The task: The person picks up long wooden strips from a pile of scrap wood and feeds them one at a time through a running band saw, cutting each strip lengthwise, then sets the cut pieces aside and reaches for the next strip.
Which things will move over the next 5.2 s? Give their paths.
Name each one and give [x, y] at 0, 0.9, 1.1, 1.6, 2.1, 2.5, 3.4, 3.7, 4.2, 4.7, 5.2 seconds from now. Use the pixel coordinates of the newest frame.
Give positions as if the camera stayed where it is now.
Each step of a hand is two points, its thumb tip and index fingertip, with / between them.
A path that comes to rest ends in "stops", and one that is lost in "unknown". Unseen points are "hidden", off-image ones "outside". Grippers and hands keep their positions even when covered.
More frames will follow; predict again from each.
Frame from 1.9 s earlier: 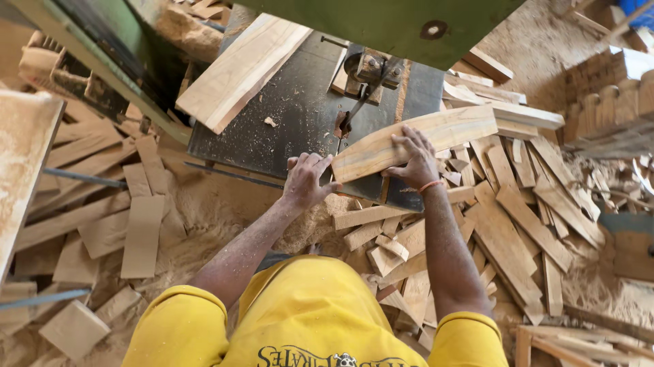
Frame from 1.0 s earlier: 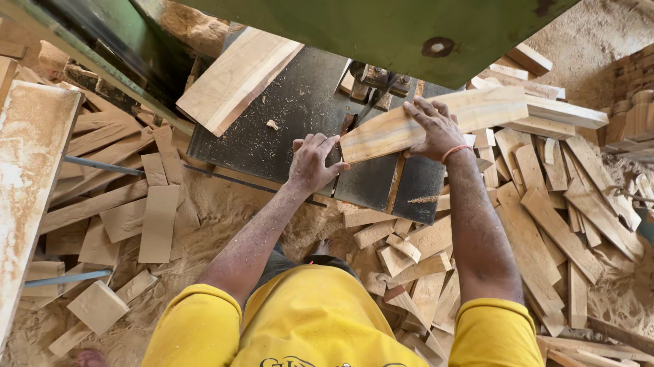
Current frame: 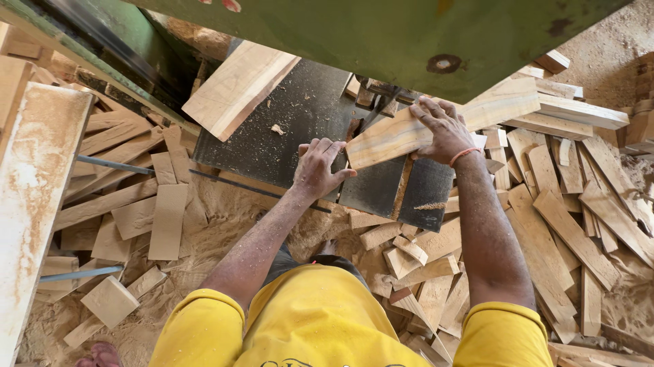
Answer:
curved wooden plank with gray streak: [441, 121] [442, 118] [442, 120] [442, 123] [442, 118] [443, 115] [445, 108] [447, 108] [447, 110] [447, 104] [449, 103]
left hand: [359, 177]/[341, 141] [359, 171]/[342, 137] [360, 169]/[341, 135] [357, 170]/[341, 135] [359, 166]/[343, 130] [361, 163]/[343, 127] [363, 155]/[347, 118] [363, 152]/[347, 117] [361, 153]/[348, 118] [363, 147]/[350, 109] [357, 140]/[337, 107]
right hand: [415, 162]/[412, 107] [412, 159]/[411, 101] [412, 160]/[412, 103] [415, 160]/[413, 106] [411, 157]/[412, 101] [410, 154]/[412, 97] [411, 144]/[413, 93] [409, 144]/[415, 92] [410, 146]/[418, 98] [405, 140]/[416, 90] [385, 140]/[408, 94]

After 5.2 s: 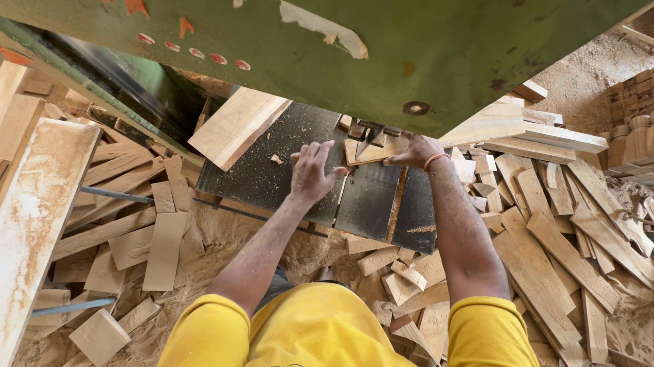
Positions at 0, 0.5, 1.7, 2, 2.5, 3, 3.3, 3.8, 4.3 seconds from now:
curved wooden plank with gray streak: [435, 133] [450, 134] [331, 286] [326, 264] [319, 250] [323, 250] [323, 249] [322, 246] [325, 241]
left hand: [352, 167]/[332, 137] [308, 194]/[298, 179] [340, 233]/[333, 201] [333, 202]/[325, 172] [327, 185]/[320, 158] [333, 189]/[324, 159] [334, 187]/[325, 158] [334, 182]/[326, 154] [337, 177]/[330, 150]
right hand: [378, 167]/[398, 125] [389, 167]/[395, 117] outside/[344, 355] [324, 350]/[339, 328] [318, 334]/[331, 311] [322, 335]/[335, 313] [322, 333]/[334, 311] [321, 326]/[335, 306] [324, 319]/[336, 301]

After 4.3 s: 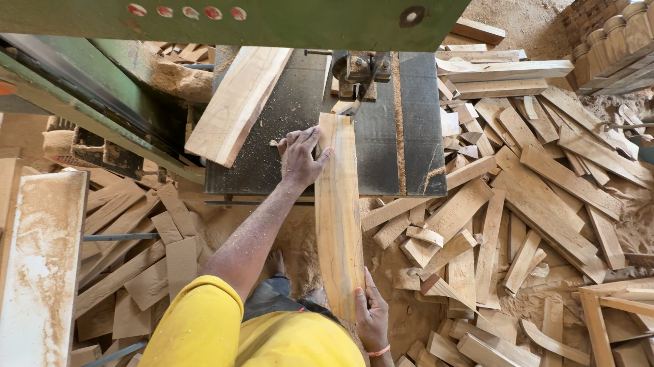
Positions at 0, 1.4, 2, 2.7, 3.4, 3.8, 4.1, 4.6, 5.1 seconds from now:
curved wooden plank with gray streak: [338, 216] [339, 218] [338, 212] [337, 205] [335, 196] [334, 190] [332, 186] [330, 181] [329, 178]
left hand: [332, 152]/[319, 128] [332, 154]/[316, 131] [333, 148]/[317, 126] [334, 141]/[318, 119] [333, 131]/[319, 108] [335, 126]/[322, 103] [336, 123]/[323, 100] [336, 118]/[324, 96] [336, 116]/[325, 95]
right hand: [358, 290]/[365, 270] [362, 292]/[368, 273] [362, 284]/[368, 266] [357, 276]/[365, 258] [351, 269]/[360, 251] [347, 263]/[354, 243] [343, 259]/[351, 241] [339, 254]/[348, 236] [336, 251]/[344, 234]

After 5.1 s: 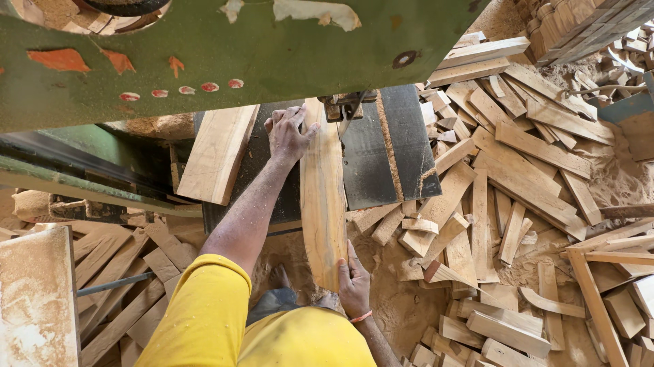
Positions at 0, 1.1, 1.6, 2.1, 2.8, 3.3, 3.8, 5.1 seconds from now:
curved wooden plank with gray streak: [322, 189] [329, 190] [333, 180] [331, 175] [333, 178] [333, 178] [333, 170] [327, 167]
left hand: [319, 127]/[303, 107] [316, 154]/[293, 130] [323, 162]/[286, 137] [319, 157]/[283, 132] [321, 155]/[285, 131] [320, 156]/[280, 132] [319, 149]/[280, 125] [321, 139]/[285, 111]
right hand: [341, 260]/[346, 241] [369, 254]/[373, 239] [358, 262]/[387, 219] [357, 254]/[382, 212] [355, 252]/[384, 210] [358, 250]/[383, 209] [357, 244]/[381, 203] [340, 239]/[372, 202]

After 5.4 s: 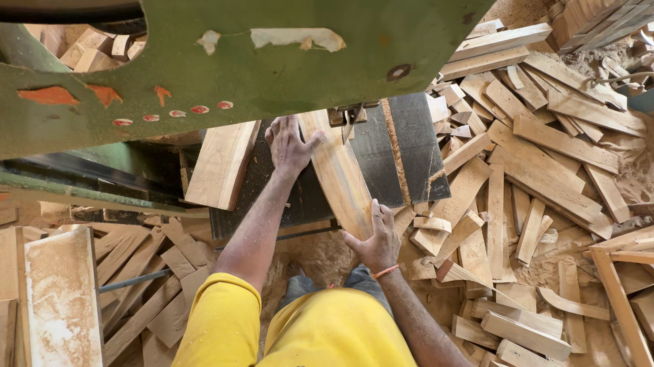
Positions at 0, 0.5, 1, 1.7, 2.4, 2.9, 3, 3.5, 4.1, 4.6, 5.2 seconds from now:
left hand: [325, 133]/[291, 108] [338, 184]/[305, 156] [339, 191]/[306, 164] [340, 198]/[306, 168] [338, 190]/[306, 161] [337, 183]/[306, 155] [337, 183]/[306, 154] [338, 190]/[304, 162] stops
right hand: [343, 234]/[377, 199] [367, 228]/[371, 211] [371, 234]/[374, 214] [371, 240]/[373, 220] [367, 230]/[370, 211] [365, 224]/[368, 205] [364, 223]/[368, 204] [370, 226]/[371, 208] [369, 223]/[371, 205] [371, 224]/[373, 206] [375, 222]/[376, 204]

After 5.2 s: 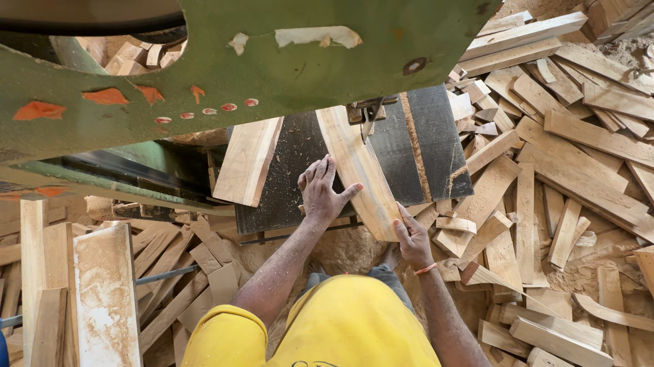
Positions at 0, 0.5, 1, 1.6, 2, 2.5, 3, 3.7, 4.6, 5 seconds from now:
curved wooden plank with gray streak: [356, 166] [354, 165] [356, 165] [352, 163] [351, 161] [350, 157] [351, 153] [352, 158] [348, 154] [347, 150]
left hand: [361, 189]/[329, 159] [358, 187]/[327, 157] [359, 187]/[328, 156] [356, 185]/[326, 153] [353, 181]/[323, 148] [352, 177]/[323, 143] [365, 192]/[331, 153] [386, 209]/[338, 169] [383, 204]/[336, 168] [381, 201]/[334, 165]
right hand: [396, 221]/[397, 203] [392, 221]/[394, 203] [392, 221]/[394, 203] [387, 221]/[391, 203] [381, 220]/[387, 202] [374, 217]/[381, 198] [368, 221]/[377, 200] [380, 226]/[382, 207] [379, 222]/[381, 203] [376, 219]/[379, 200]

